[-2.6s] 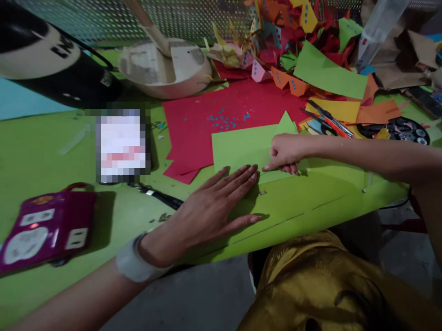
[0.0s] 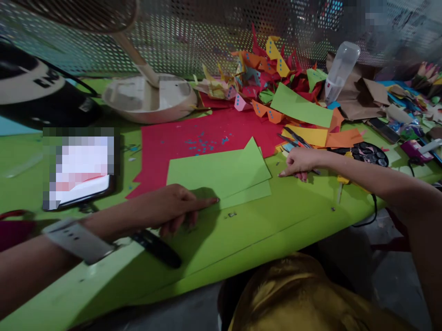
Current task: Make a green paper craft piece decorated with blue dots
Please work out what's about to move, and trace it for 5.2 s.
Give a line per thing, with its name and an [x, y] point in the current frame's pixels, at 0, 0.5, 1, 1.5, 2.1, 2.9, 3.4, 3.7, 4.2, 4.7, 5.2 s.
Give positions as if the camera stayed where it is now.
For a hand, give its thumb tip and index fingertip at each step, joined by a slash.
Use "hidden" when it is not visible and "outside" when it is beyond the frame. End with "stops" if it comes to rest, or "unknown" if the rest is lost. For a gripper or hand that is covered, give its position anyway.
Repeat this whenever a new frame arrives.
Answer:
small folded green paper: [247, 173] [247, 162] [249, 158] [244, 159] [246, 157] [245, 159] [244, 160] [244, 160] [245, 161] [250, 163] [250, 162]
orange and black utility knife: [298, 140] [298, 140] [305, 135] [280, 156] [282, 168] [281, 171] [275, 174] [273, 174] [273, 173] [271, 177] [269, 179]
left hand: [224, 199]/[190, 226] [219, 186]/[191, 212] [248, 213]/[250, 174] [244, 218]/[243, 175] stops
right hand: [278, 178]/[295, 175] [299, 138]/[306, 136] [309, 141]/[310, 140] [295, 165]/[288, 160] [293, 174]/[283, 168] [292, 175]/[282, 171] [288, 178]/[279, 175] [288, 178]/[279, 175] [287, 178]/[278, 174] [285, 180]/[276, 175] [284, 182]/[275, 178]

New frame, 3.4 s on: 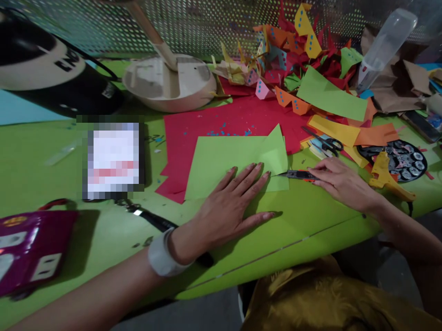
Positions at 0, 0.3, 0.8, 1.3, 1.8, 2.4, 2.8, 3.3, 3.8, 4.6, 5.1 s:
small folded green paper: [271, 156] [272, 157] [274, 159] [278, 161] [279, 161] [276, 161] [275, 160] [274, 159] [278, 157] stops
orange and black utility knife: [304, 175] [302, 174] [301, 174] [299, 179] [297, 182] [294, 184] [286, 185] [287, 184] [293, 180] stops
right hand: [316, 178]/[305, 174] [316, 179]/[305, 174] [315, 179]/[304, 173] [314, 181]/[303, 174] [312, 183]/[301, 177] [311, 185]/[300, 180] [302, 185]/[291, 181] [304, 184]/[294, 178] [308, 184]/[296, 178] [308, 186]/[298, 180] [311, 183]/[301, 179]

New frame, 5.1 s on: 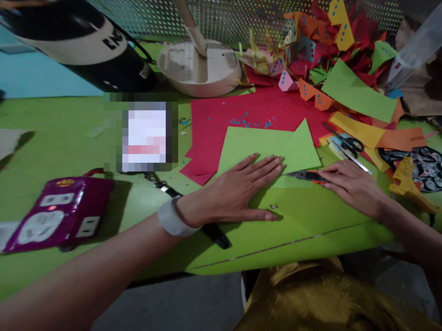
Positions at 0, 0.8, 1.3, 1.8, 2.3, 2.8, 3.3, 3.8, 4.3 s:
orange and black utility knife: [312, 177] [313, 179] [309, 178] [303, 184] [310, 178] [297, 181] [295, 182] [293, 191] [348, 145]
left hand: [273, 221]/[288, 167] [263, 171]/[278, 165] [264, 175]/[271, 169] [264, 176]/[271, 168] [262, 174]/[273, 166] [261, 172]/[274, 166] [261, 171]/[273, 166] [262, 172]/[270, 167] [270, 173]/[260, 160]
right hand: [327, 181]/[317, 176] [328, 184]/[316, 178] [323, 185]/[310, 179] [320, 187]/[306, 183] [329, 184]/[313, 175] [313, 187]/[298, 180] [313, 187]/[298, 181] [309, 191]/[296, 187] [350, 155]/[339, 142]

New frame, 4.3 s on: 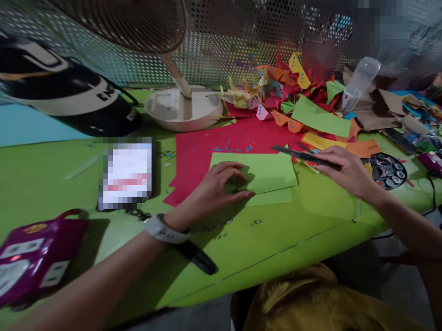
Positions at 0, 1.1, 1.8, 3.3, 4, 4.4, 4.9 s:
small folded green paper: [275, 175] [272, 172] [270, 173] [259, 186] [272, 189] [270, 188] [264, 186]
orange and black utility knife: [309, 158] [320, 151] stops
green paper offcut: hidden [299, 134] [315, 132] stops
left hand: [252, 191]/[243, 181] [252, 192]/[246, 162] [254, 193]/[250, 160] [245, 184]/[242, 171] [260, 196]/[255, 203] [251, 196]/[247, 205] [234, 200]/[228, 210]
right hand: [317, 166]/[308, 157] [307, 139]/[311, 134] [280, 164]/[282, 160] [287, 187]/[281, 191] [284, 191]/[284, 193] [284, 186]/[289, 189] [284, 185]/[291, 190]

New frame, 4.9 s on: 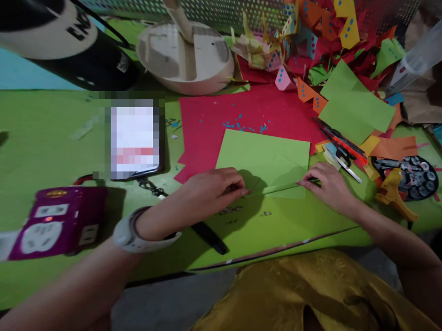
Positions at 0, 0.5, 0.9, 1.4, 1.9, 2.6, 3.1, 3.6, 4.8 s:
small folded green paper: [278, 177] [283, 173] [283, 173] [287, 173] [292, 175] [292, 175] [287, 179] [286, 175] [276, 176]
left hand: [246, 189]/[239, 195] [291, 242]/[295, 192] [292, 240]/[293, 192] [292, 240]/[292, 193] [289, 241]/[292, 194] [289, 241]/[295, 194] [274, 237]/[279, 190] [274, 185]/[272, 186] [250, 179]/[246, 185]
right hand: [299, 179]/[304, 183] [298, 180]/[303, 182] [298, 179]/[304, 182] [299, 179]/[306, 182] [313, 176]/[313, 167] [295, 218]/[295, 182] [303, 213]/[303, 179] [298, 190]/[297, 177] [298, 179]/[300, 181]

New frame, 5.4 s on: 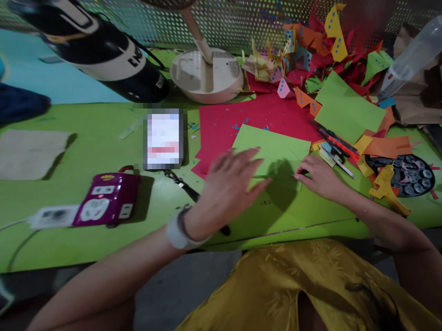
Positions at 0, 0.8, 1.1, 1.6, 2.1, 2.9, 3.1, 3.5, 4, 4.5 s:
small folded green paper: [280, 172] [285, 163] [288, 162] [296, 170] [292, 165] [290, 165] [283, 170] stops
left hand: [268, 180]/[263, 162] [305, 217]/[293, 170] [304, 216]/[293, 170] [303, 215]/[295, 170] [302, 213]/[293, 172] [295, 215]/[290, 172] [280, 215]/[274, 170] [264, 217]/[259, 172] [266, 189]/[271, 175] [265, 180]/[273, 179]
right hand: [295, 174]/[297, 176] [294, 175]/[297, 175] [293, 176]/[295, 175] [310, 166]/[313, 170] [289, 208]/[293, 173] [291, 204]/[293, 172] [293, 206]/[296, 172] [306, 204]/[311, 172] [300, 178]/[292, 176] [298, 180]/[290, 180]

